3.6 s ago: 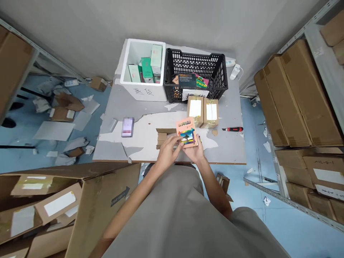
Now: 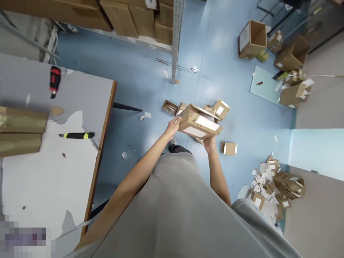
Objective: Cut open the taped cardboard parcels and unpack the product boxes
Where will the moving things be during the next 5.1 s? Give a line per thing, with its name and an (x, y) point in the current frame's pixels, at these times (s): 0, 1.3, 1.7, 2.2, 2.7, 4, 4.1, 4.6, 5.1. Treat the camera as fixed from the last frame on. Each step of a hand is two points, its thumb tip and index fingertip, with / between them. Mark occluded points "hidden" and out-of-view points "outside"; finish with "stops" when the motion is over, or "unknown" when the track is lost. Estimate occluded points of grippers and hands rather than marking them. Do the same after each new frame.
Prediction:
taped cardboard parcel with white labels: (23, 120) (23, 120) (23, 120) (2, 110) (10, 110) (85, 173) (86, 174) (68, 175) (70, 173)
left hand: (183, 116)/(182, 118) (60, 176)/(63, 167) outside outside outside/(16, 182) (78, 202)/(74, 199) (78, 202)/(76, 197) (53, 205)/(60, 201) (66, 201)/(68, 197)
right hand: (212, 128)/(206, 129) (94, 142)/(97, 136) (21, 151)/(30, 143) (5, 132)/(4, 111) (7, 122)/outside (81, 174)/(72, 164) (80, 174)/(78, 167) (42, 173)/(60, 166) (64, 167)/(70, 164)

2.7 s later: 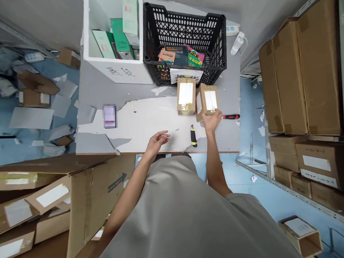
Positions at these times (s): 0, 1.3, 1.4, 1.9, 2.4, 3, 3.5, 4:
taped cardboard parcel with white labels: (207, 102) (160, 138) (160, 138) (161, 132) (161, 131) (161, 134) stops
left hand: (168, 134)/(168, 132) (142, 149)/(142, 139) (142, 149)/(144, 141) (143, 140)/(145, 140) (145, 145)/(146, 141) (139, 136)/(142, 135) (146, 144)/(148, 138) (142, 137)/(145, 140)
right hand: (204, 114)/(214, 108) (167, 152)/(173, 139) (167, 150)/(170, 142) (171, 136)/(173, 136) (174, 141)/(174, 141) (175, 132)/(176, 134) (173, 143)/(173, 138) (174, 137)/(174, 139)

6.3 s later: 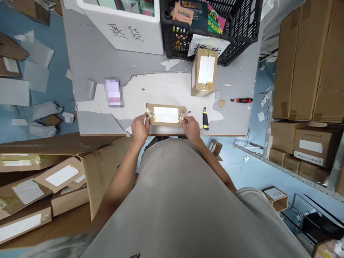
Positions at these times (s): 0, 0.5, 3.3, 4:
taped cardboard parcel with white labels: (166, 115) (152, 114) (168, 113) (171, 114)
yellow and black utility knife: (205, 119) (205, 119) (205, 119) (196, 115)
left hand: (148, 118)/(148, 114) (132, 119)/(134, 115) (209, 101)/(202, 89) (155, 117)/(153, 112)
right hand: (180, 120)/(179, 119) (145, 126)/(143, 123) (211, 105)/(214, 103) (193, 118)/(194, 117)

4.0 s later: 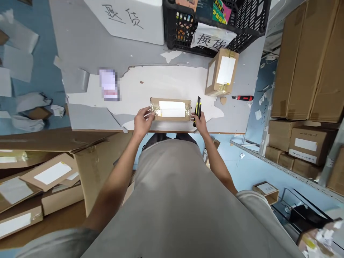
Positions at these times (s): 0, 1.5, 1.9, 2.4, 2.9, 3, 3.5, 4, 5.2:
taped cardboard parcel with white labels: (171, 110) (167, 112) (167, 112) (168, 111) (168, 112) (167, 112) (163, 112) (160, 111) (187, 108)
yellow and black utility knife: (197, 111) (159, 113) (159, 112) (156, 112) (185, 114) (188, 114) (194, 114) (188, 113) (204, 104)
left hand: (155, 112)/(152, 107) (152, 117)/(154, 109) (153, 116)/(154, 109) (153, 115)/(153, 108) (150, 115)/(151, 108) (150, 115)/(151, 108) (149, 112)/(146, 108) (141, 113)/(139, 107) (187, 126)/(175, 97)
right hand: (194, 114)/(195, 113) (161, 115)/(166, 113) (160, 114)/(164, 112) (162, 112)/(162, 112) (190, 114)/(189, 114) (193, 114)/(191, 114) (197, 115)/(195, 114) (185, 108)/(182, 113) (202, 107)/(199, 106)

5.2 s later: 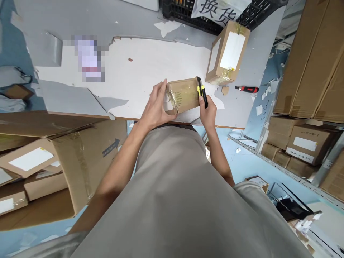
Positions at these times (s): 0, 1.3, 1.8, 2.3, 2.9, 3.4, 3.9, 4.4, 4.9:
taped cardboard parcel with white labels: (183, 96) (155, 109) (156, 109) (156, 107) (156, 109) (157, 109) (158, 109) (155, 109) (170, 104)
yellow and black utility knife: (202, 92) (183, 107) (184, 112) (186, 120) (185, 115) (185, 116) (192, 106) (186, 104) (194, 102)
left hand: (182, 117)/(168, 80) (184, 112)/(179, 93) (182, 112)/(179, 93) (182, 111)/(179, 94) (182, 113)/(180, 95) (181, 111)/(179, 95) (149, 108)/(129, 93) (134, 102)/(125, 96) unknown
right hand: (200, 96)/(197, 95) (186, 113)/(186, 105) (189, 118)/(186, 113) (189, 125)/(188, 123) (187, 119)/(187, 118) (188, 122)/(187, 121) (188, 97)/(190, 102) (183, 99)/(183, 103) (189, 103)/(188, 101)

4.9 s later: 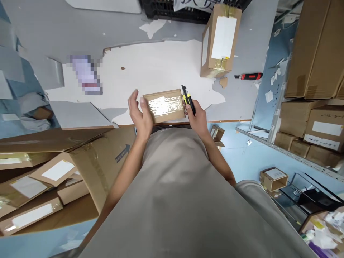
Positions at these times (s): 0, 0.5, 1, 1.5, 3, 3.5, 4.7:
taped cardboard parcel with white labels: (164, 106) (163, 103) (164, 105) (165, 106) (174, 101) stops
yellow and black utility knife: (189, 100) (188, 111) (186, 110) (187, 113) (201, 99) (169, 106) (170, 102)
right hand: (183, 103)/(183, 100) (187, 113)/(184, 109) (185, 116)/(187, 106) (187, 119)/(189, 112) (197, 93)/(195, 93) (170, 109)/(169, 103) (173, 105)/(174, 105)

